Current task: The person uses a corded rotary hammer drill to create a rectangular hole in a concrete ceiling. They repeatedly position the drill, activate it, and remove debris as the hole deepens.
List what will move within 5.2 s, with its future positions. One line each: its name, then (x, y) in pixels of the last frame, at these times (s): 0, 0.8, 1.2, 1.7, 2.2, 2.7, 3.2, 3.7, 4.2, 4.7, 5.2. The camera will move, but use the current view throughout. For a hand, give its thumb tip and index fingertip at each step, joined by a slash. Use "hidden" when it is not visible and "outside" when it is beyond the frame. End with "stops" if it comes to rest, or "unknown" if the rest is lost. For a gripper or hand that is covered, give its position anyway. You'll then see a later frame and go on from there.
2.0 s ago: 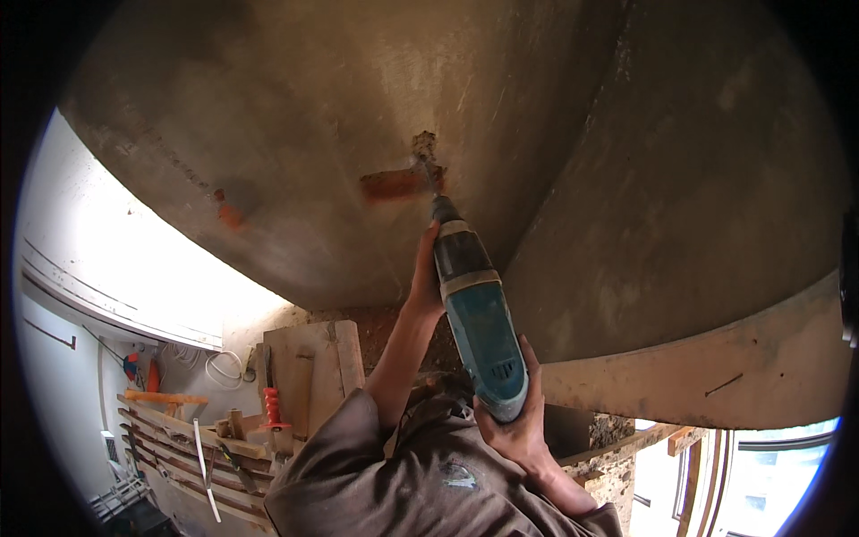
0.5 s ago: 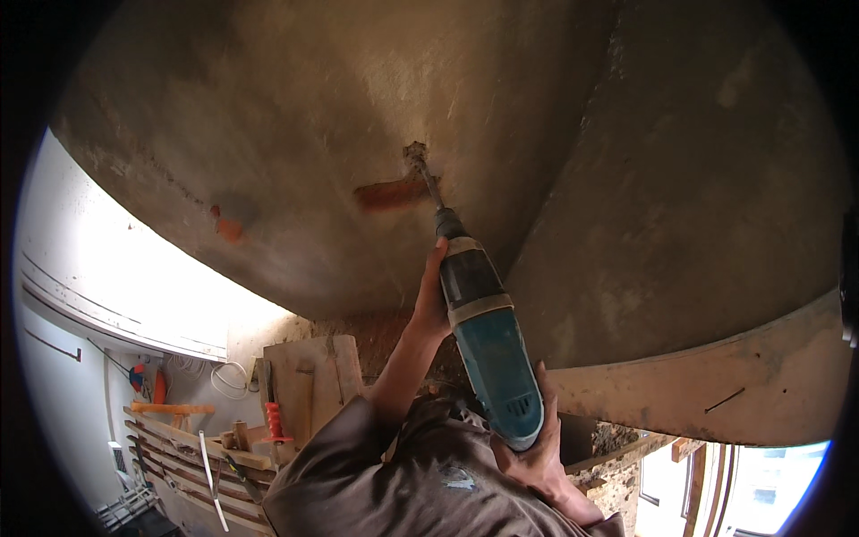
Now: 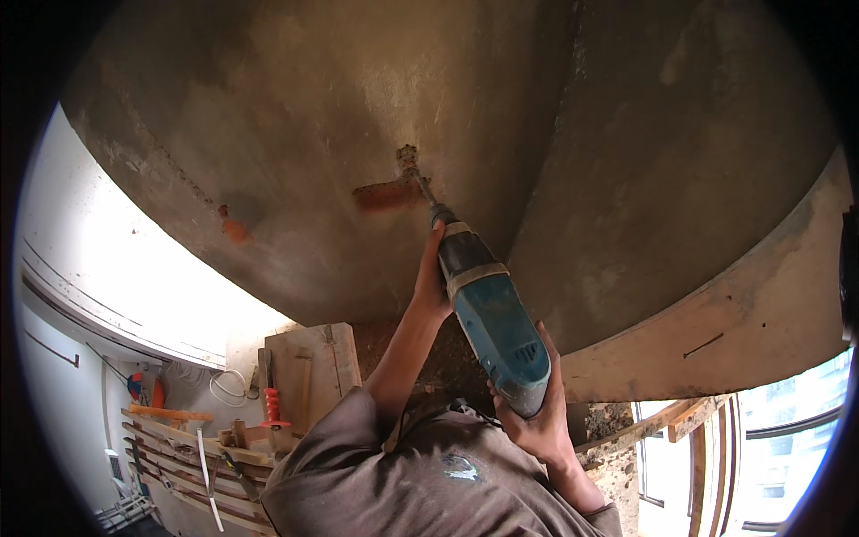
teal corded rotary hammer drill: (486, 298) (483, 295) (485, 281) (510, 270) (491, 245) (474, 294) (437, 294) (464, 314) (451, 286) (459, 328) (454, 335)
left hand: (435, 223)/(468, 231) (432, 224)/(462, 229) (430, 212)/(463, 216) (445, 191)/(476, 194) (432, 179)/(461, 184) (428, 220)/(463, 225) (403, 222)/(437, 230) (416, 235)/(449, 240) (406, 216)/(444, 225) (421, 246)/(458, 259) (419, 247)/(457, 258)
right hand: (506, 399)/(539, 328) (508, 395)/(534, 326) (501, 372)/(532, 304) (531, 366)/(554, 300) (506, 331)/(537, 255) (488, 396)/(529, 324) (440, 392)/(475, 326) (484, 420)/(515, 347) (467, 392)/(496, 316) (461, 428)/(500, 366) (451, 434)/(496, 374)

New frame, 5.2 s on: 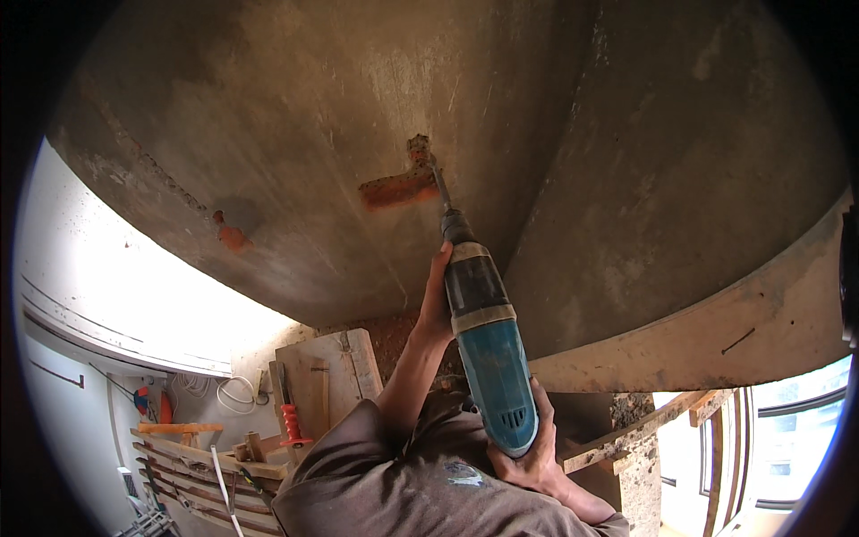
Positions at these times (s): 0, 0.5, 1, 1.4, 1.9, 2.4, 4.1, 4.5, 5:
teal corded rotary hammer drill: (489, 338) (470, 318) (493, 318) (494, 290) (511, 202) (553, 225) (432, 327) (412, 327) (416, 328)
left hand: (441, 244)/(483, 255) (426, 230)/(469, 242) (441, 228)/(478, 236) (430, 197)/(472, 201) (418, 144)/(463, 141) (450, 156)/(494, 159) (393, 229)/(448, 237) (384, 224)/(442, 240) (388, 217)/(458, 246)
right hand: (491, 441)/(537, 377) (477, 418)/(515, 352) (503, 427)/(550, 356) (508, 409)/(562, 317) (558, 288)/(580, 192) (605, 354)/(634, 263) (440, 478)/(476, 383) (418, 477)/(444, 388) (420, 484)/(446, 388)

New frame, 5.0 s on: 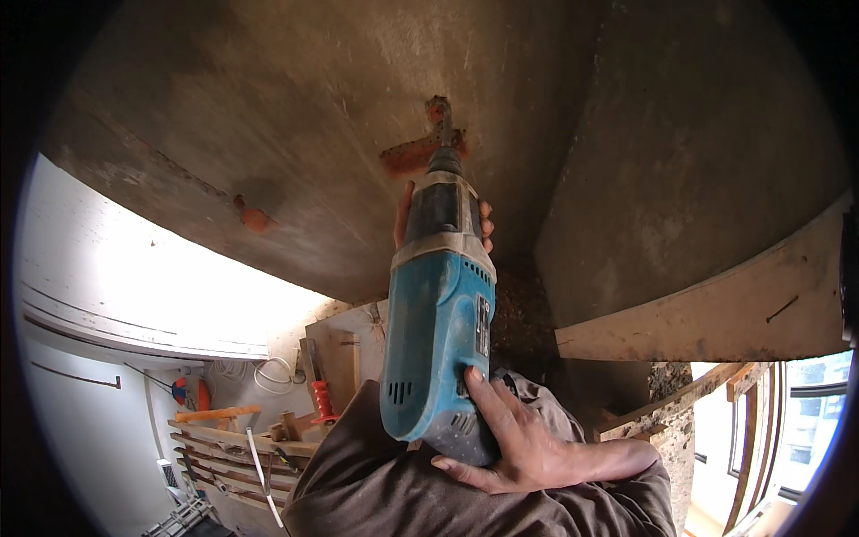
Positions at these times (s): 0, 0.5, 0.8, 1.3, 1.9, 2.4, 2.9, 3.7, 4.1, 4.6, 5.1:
teal corded rotary hammer drill: (442, 295) (455, 257) (522, 227) (548, 285) (523, 266) (535, 239) (536, 283) (454, 315) (419, 313) (463, 280) (536, 276)
left hand: (407, 180)/(484, 206) (412, 153)/(475, 169) (438, 136)/(483, 135) (484, 203)/(522, 205) (458, 181)/(496, 185) (465, 165)/(502, 165) (479, 199)/(514, 203) (422, 219)/(473, 220) (402, 220)/(449, 220) (426, 193)/(474, 200) (478, 190)/(512, 195)
right hand: (447, 466)/(474, 361) (462, 437)/(513, 303) (534, 390)/(593, 253) (572, 403)/(621, 321) (546, 388)/(590, 297) (566, 350)/(589, 262) (545, 393)/(596, 313) (452, 437)/(486, 356) (406, 433)/(431, 347) (449, 421)/(500, 310) (537, 384)/(578, 302)

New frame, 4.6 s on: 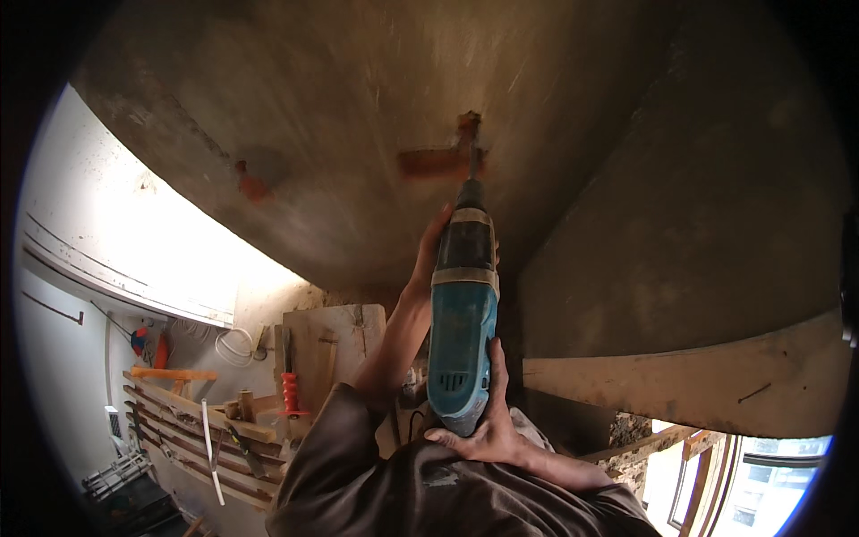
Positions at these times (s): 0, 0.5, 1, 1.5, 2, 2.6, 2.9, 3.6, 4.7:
teal corded rotary hammer drill: (464, 303) (535, 313) (550, 263) (600, 92) (571, 30) (562, 298) (553, 372) (597, 412) (560, 461)
left hand: (442, 207)/(488, 225) (496, 217)/(528, 229) (487, 168)/(516, 174) (505, 73)/(542, 77) (474, 52)/(523, 53) (501, 235)/(529, 237) (526, 301)/(554, 311) (561, 334)/(557, 312) (370, 240)/(358, 233)
right hand: (428, 439)/(496, 341) (517, 416)/(569, 345) (541, 361)/(574, 296) (728, 96)/(658, 99) outside/(629, 6) (579, 386)/(603, 307) (604, 425)/(586, 379) (582, 462)/(596, 414) (577, 486)/(555, 435)

